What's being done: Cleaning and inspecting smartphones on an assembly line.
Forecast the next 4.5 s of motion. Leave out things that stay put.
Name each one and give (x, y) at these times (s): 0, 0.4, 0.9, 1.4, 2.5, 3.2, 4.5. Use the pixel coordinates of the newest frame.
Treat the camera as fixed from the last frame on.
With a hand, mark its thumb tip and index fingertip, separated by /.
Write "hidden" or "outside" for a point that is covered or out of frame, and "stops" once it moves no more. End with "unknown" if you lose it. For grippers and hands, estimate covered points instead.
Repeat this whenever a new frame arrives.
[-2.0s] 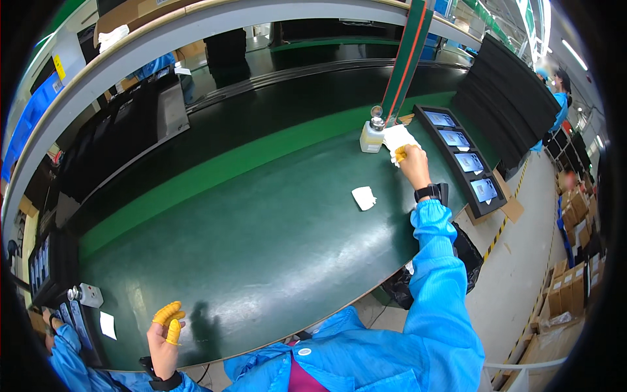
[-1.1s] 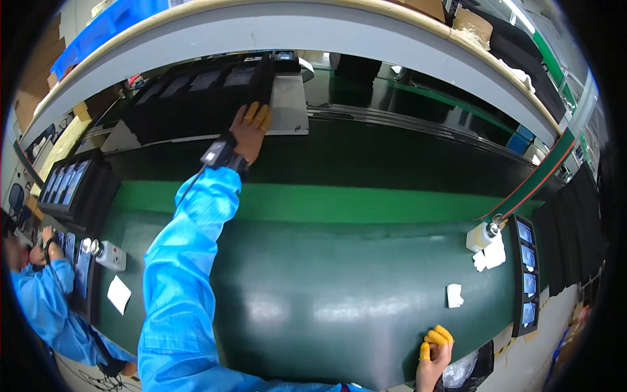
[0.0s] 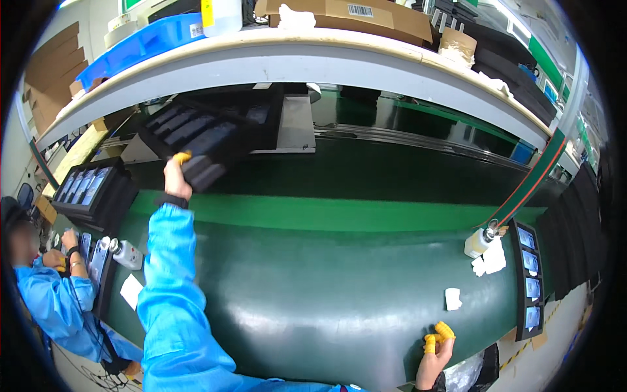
black foam phone tray: (196, 135) (230, 321) (327, 276) (326, 308) (326, 327) (322, 333) (319, 345)
light blue smartphone: hidden (238, 323) (244, 281) (240, 319) (238, 326) (231, 346) (228, 384)
light blue smartphone: hidden (215, 258) (306, 271) (300, 291) (293, 312) (291, 321) (289, 346)
light blue smartphone: hidden (200, 237) (361, 265) (358, 292) (353, 318) (355, 326) (355, 346)
light blue smartphone: hidden (186, 229) (414, 270) (417, 303) (415, 327) (419, 339) (418, 359)
left hand: (181, 154)/(184, 154) (186, 339)/(180, 314) (266, 339)/(265, 312) (209, 303)/(205, 285) (200, 315)/(190, 299) (200, 282)/(198, 257) (178, 302)/(187, 272)
right hand: (430, 337)/(438, 327) (430, 324)/(436, 313) (437, 318)/(443, 308) (423, 328)/(443, 312) (426, 368)/(442, 342) (431, 304)/(441, 282) (467, 306)/(450, 287)

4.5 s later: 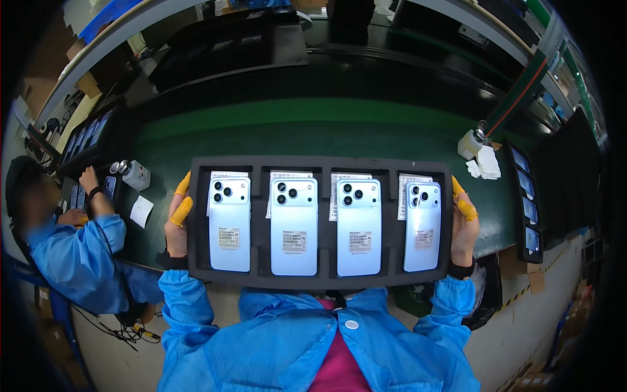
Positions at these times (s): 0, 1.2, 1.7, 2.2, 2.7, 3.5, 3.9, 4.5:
light blue smartphone: (229, 223) (234, 223) (236, 186) (233, 166) (233, 166) (239, 183) (235, 179) (235, 179)
light blue smartphone: (294, 226) (295, 225) (295, 225) (295, 225) (296, 188) stops
light blue smartphone: (359, 226) (355, 227) (355, 227) (357, 227) (351, 186) (348, 181) stops
light blue smartphone: (422, 225) (415, 227) (406, 193) (409, 182) (409, 182) (409, 182) (409, 182) (408, 188)
left hand: (185, 197)/(194, 172) (255, 185)/(243, 171) (276, 148)/(267, 139) (317, 192)/(307, 176) (298, 137)/(288, 126) (251, 137)/(232, 125) (369, 239)/(387, 207) (392, 263)/(406, 229)
right hand: (464, 195)/(446, 177) (398, 200)/(409, 180) (381, 170)/(389, 145) (338, 208)/(347, 169) (346, 153)/(363, 131) (405, 210)/(406, 197) (407, 220)/(408, 210) (385, 189)/(385, 174)

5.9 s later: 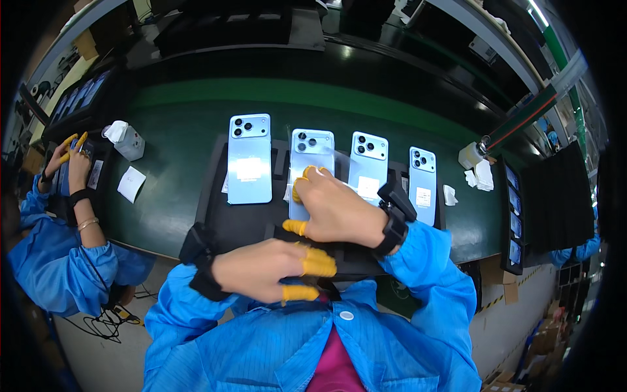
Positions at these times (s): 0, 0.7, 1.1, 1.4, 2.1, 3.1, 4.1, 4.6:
clear plastic protective films: hidden (303, 125) (288, 156) (293, 151) (545, 222) (442, 281) hidden hidden
left hand: (312, 297)/(329, 268) (308, 262)/(310, 217) (286, 301)/(299, 265) (253, 257)/(250, 226) (248, 223)/(243, 174) (211, 208)/(199, 167) (202, 203)/(242, 122) unknown
right hand: (300, 219)/(302, 195) (374, 101)/(367, 93) (238, 203)/(238, 185) (239, 182)/(242, 173) (564, 267)/(562, 249) (460, 265)/(460, 265) (466, 199)/(457, 189) (468, 201)/(459, 188)

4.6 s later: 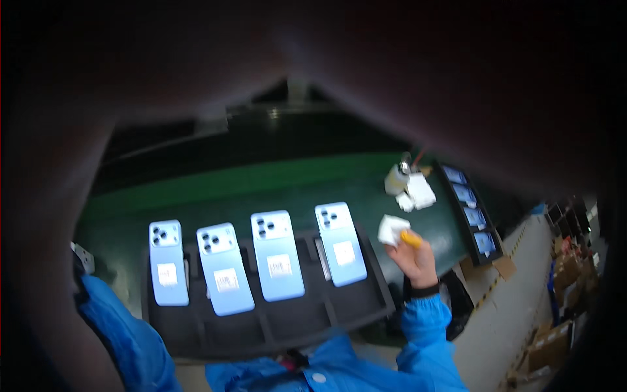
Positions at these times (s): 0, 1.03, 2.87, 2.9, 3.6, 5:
small folded white wipe: (393, 230) (395, 232) (408, 173) (407, 173) (326, 219) (333, 222)
right hand: (408, 232)/(395, 223) (405, 236)/(399, 227) (414, 180)/(408, 175) (414, 179)/(408, 174) (338, 231)/(329, 222) (346, 234)/(336, 224)

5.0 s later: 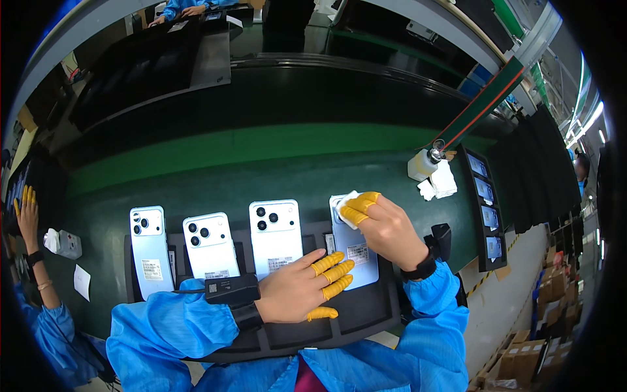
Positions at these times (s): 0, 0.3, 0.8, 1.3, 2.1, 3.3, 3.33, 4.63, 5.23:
small folded white wipe: (347, 209) (341, 218) (339, 218) (367, 209) (331, 206) (299, 211) (302, 220) (241, 235) (204, 230)
left hand: (335, 312)/(349, 278) (335, 313)/(349, 277) (333, 312)/(347, 278) (334, 312)/(349, 276) (300, 308)/(318, 268) (277, 308)/(291, 276) (275, 307)/(290, 276) (232, 321)/(242, 284) (242, 324)/(243, 284)
right hand: (360, 224)/(351, 213) (357, 232)/(348, 222) (359, 237)/(350, 228) (377, 223)/(374, 220) (358, 217)/(344, 207) (320, 227)/(314, 223) (324, 232)/(318, 229) (267, 241)/(259, 240) (231, 234)/(224, 230)

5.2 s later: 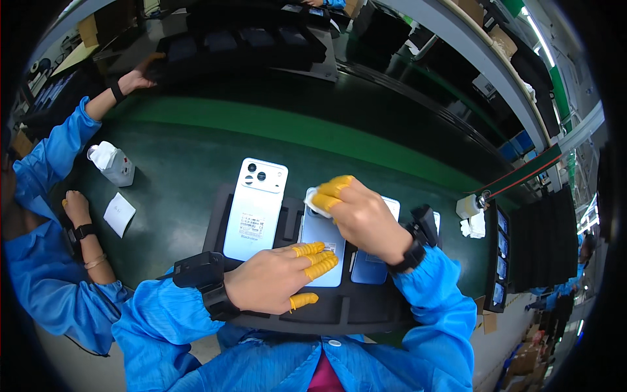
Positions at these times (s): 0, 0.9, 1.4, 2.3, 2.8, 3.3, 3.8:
small folded white wipe: (316, 202) (256, 177) (270, 191) (462, 217) (454, 242) stops
white cleaning cloth: hidden hidden hidden (523, 86) (523, 86) (524, 89) (453, 234)
left hand: (316, 297)/(326, 261) (270, 290)/(274, 246) (268, 282)/(274, 243) (247, 270)/(258, 239) (240, 265)/(251, 237) (239, 271)/(250, 244) (235, 270)/(245, 238)
right hand: (332, 213)/(328, 208) (277, 189)/(272, 185) (293, 198)/(277, 195) (464, 225)/(461, 218) (486, 194)/(488, 178) (532, 92)/(526, 80) (471, 238)/(456, 229)

